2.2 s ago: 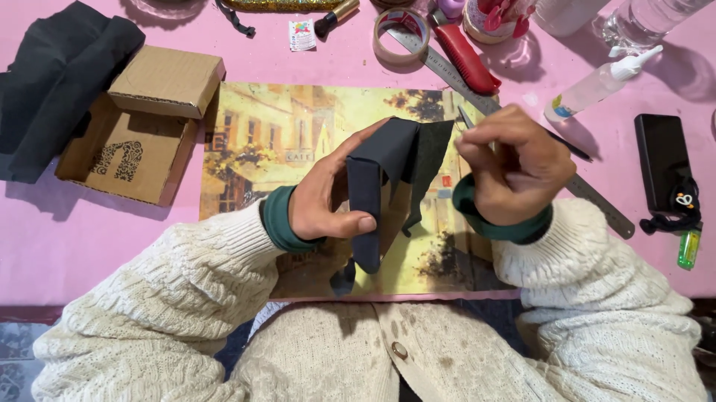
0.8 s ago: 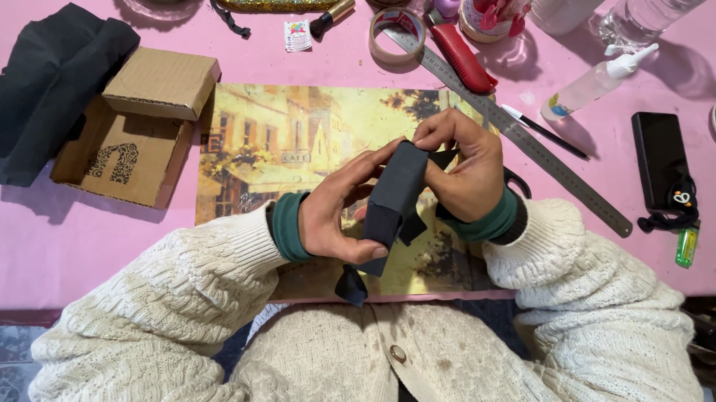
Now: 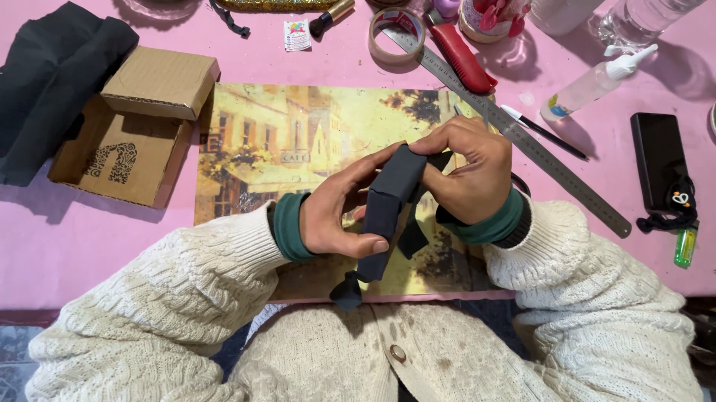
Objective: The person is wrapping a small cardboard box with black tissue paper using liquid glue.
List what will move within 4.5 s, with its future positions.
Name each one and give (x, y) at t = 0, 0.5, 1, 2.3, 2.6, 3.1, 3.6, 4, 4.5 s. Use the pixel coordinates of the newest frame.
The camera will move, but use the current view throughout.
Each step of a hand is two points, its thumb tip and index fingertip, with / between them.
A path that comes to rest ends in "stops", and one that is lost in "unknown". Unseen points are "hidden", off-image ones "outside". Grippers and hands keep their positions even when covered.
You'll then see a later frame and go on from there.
small cardboard box partly wrapped in black paper: (392, 203) (387, 207) (384, 216) (382, 221) (385, 230) (384, 232) (382, 231) (384, 234) (380, 218)
left hand: (380, 248)/(394, 145) (378, 237)/(397, 137) (373, 228)/(403, 156) (391, 231)/(406, 194) (378, 216)/(388, 181) (376, 219)/(385, 192) (375, 219)/(383, 189) (376, 221)/(380, 198) (369, 204)/(375, 172)
right hand: (398, 156)/(418, 153) (422, 160)/(406, 141) (421, 162)/(410, 152) (401, 164)/(397, 160) (388, 179)/(381, 163) (379, 178)/(379, 173) (377, 190)/(371, 170) (367, 182)/(372, 175) (393, 176)/(384, 151)

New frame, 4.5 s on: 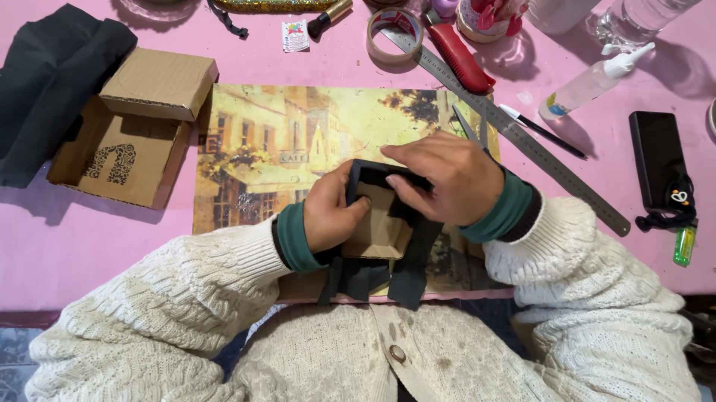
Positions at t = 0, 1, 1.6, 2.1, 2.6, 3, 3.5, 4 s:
left hand: (368, 202)/(374, 170) (364, 194)/(370, 156) (357, 194)/(358, 152) (361, 196)/(355, 151) (361, 195)/(358, 152) (363, 197)/(367, 155) (366, 203)/(373, 163) (367, 209)/(377, 168)
right hand: (392, 175)/(383, 149) (403, 168)/(395, 150) (407, 175)/(398, 147) (408, 183)/(401, 162) (397, 173)/(389, 154) (388, 170)/(380, 150) (377, 172)/(371, 155) (376, 174)/(362, 157)

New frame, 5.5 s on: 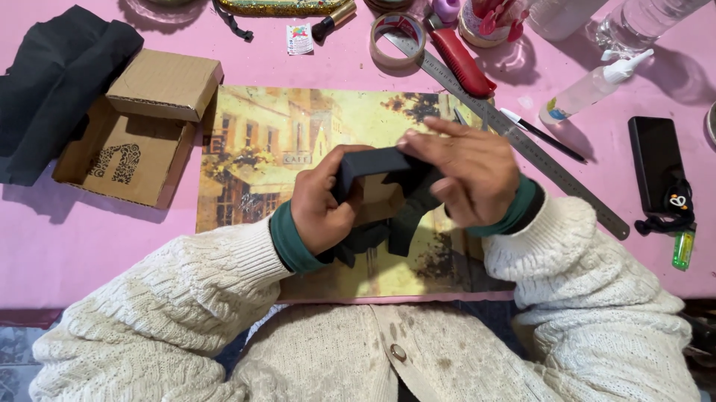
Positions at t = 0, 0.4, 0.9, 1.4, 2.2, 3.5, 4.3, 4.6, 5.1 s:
small cardboard box partly wrapped in black paper: (377, 189) (378, 185) (378, 191) (377, 208) (371, 201) (375, 196) stops
left hand: (356, 192)/(372, 156) (350, 183)/(357, 132) (359, 182)/(371, 145) (380, 182)/(384, 153) (351, 159)/(372, 150) (348, 164)/(369, 144) (339, 171)/(366, 144) (340, 169)/(363, 141) (359, 171)/(378, 138)
right hand: (434, 191)/(412, 137) (515, 116)/(461, 80) (399, 152)/(397, 133) (393, 162)/(388, 149) (391, 174)/(378, 164) (404, 158)/(381, 147) stops

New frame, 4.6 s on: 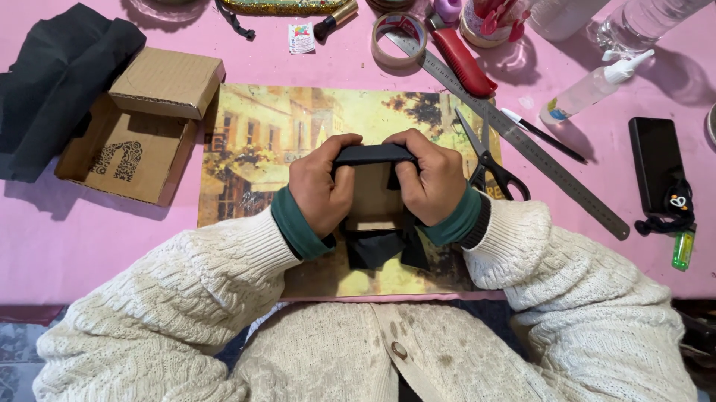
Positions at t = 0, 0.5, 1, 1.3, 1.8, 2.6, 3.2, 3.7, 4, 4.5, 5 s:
small cardboard box partly wrapped in black paper: (376, 191) (377, 191) (376, 196) (377, 197) (371, 206) (374, 196) (389, 181) (390, 197) (389, 199) (391, 198) (384, 189)
left hand: (339, 168)/(362, 141) (359, 170)/(377, 137) (360, 167)/(374, 145) (360, 169)/(372, 147) (354, 174)/(371, 155) (347, 171)/(366, 148) (383, 182)/(375, 136) (372, 180)/(383, 156) (366, 176)/(378, 160) (366, 180)/(378, 164) (364, 171)/(367, 158)
right hand: (403, 157)/(383, 152) (401, 158)/(382, 148) (400, 155)/(381, 144) (398, 155)/(381, 143) (398, 158)/(390, 151) (393, 159)/(401, 122) (409, 166)/(389, 137) (421, 160)/(418, 154) (419, 150)/(418, 149) (424, 131)/(433, 134) (426, 166)/(425, 153)

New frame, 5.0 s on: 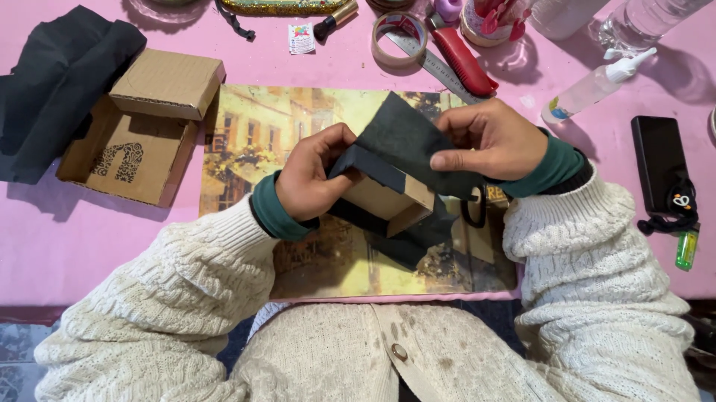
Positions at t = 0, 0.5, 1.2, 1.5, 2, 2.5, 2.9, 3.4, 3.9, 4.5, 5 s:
small cardboard box partly wrapped in black paper: (383, 188) (374, 179) (370, 168) (381, 181) (381, 189) (377, 181) (366, 169) (378, 182) (379, 186) (380, 194) (381, 193)
clear glue bottle with white nozzle and blue label: (590, 90) (590, 90) (590, 90) (590, 90) (619, 72) (612, 68) hidden (464, 92) (439, 98) (435, 114) (443, 111)
left hand: (363, 170)/(365, 157) (354, 158)/(364, 151) (347, 155)/(359, 121) (351, 172)/(371, 136) (357, 176)/(377, 149) (356, 167)/(370, 137) (334, 150)/(352, 116) (348, 182)/(367, 156) (353, 193)/(362, 176) (353, 199)/(362, 182) (354, 200)/(359, 183)
right hand: (425, 164)/(424, 151) (439, 167)/(434, 141) (652, 57)/(652, 59) (561, 115)/(621, 95) (573, 92)/(613, 57) (647, 87)/(652, 7) (621, 10)/outside (440, 149)/(446, 73) (430, 152)/(453, 81) (426, 167)/(461, 90) (429, 164)/(462, 89)

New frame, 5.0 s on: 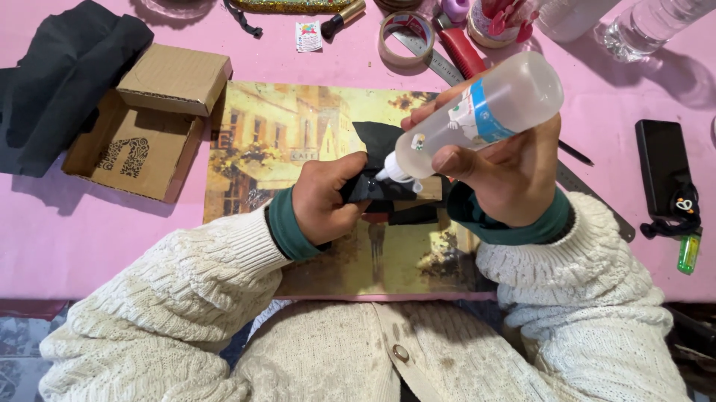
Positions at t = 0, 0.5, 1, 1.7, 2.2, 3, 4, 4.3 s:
small cardboard box partly wrapped in black paper: (388, 194) (387, 185) (387, 178) (385, 175) (381, 166) (385, 175) stops
clear glue bottle with white nozzle and blue label: (472, 118) (486, 111) (513, 91) (524, 87) (548, 73) (528, 84) (496, 110) (508, 96)
left hand: (360, 200)/(366, 184) (353, 194)/(366, 177) (353, 185)/(366, 160) (353, 179)/(368, 144) (340, 173)/(356, 139) (350, 182)/(363, 150) (350, 185)/(367, 158) (350, 185)/(367, 158)
right hand: (439, 167)/(476, 92) (452, 158)/(492, 81) (469, 142)/(536, 77) (481, 138)/(546, 64) (503, 123)/(572, 49) (483, 136)/(544, 63) (451, 161)/(508, 85) (460, 148)/(528, 82)

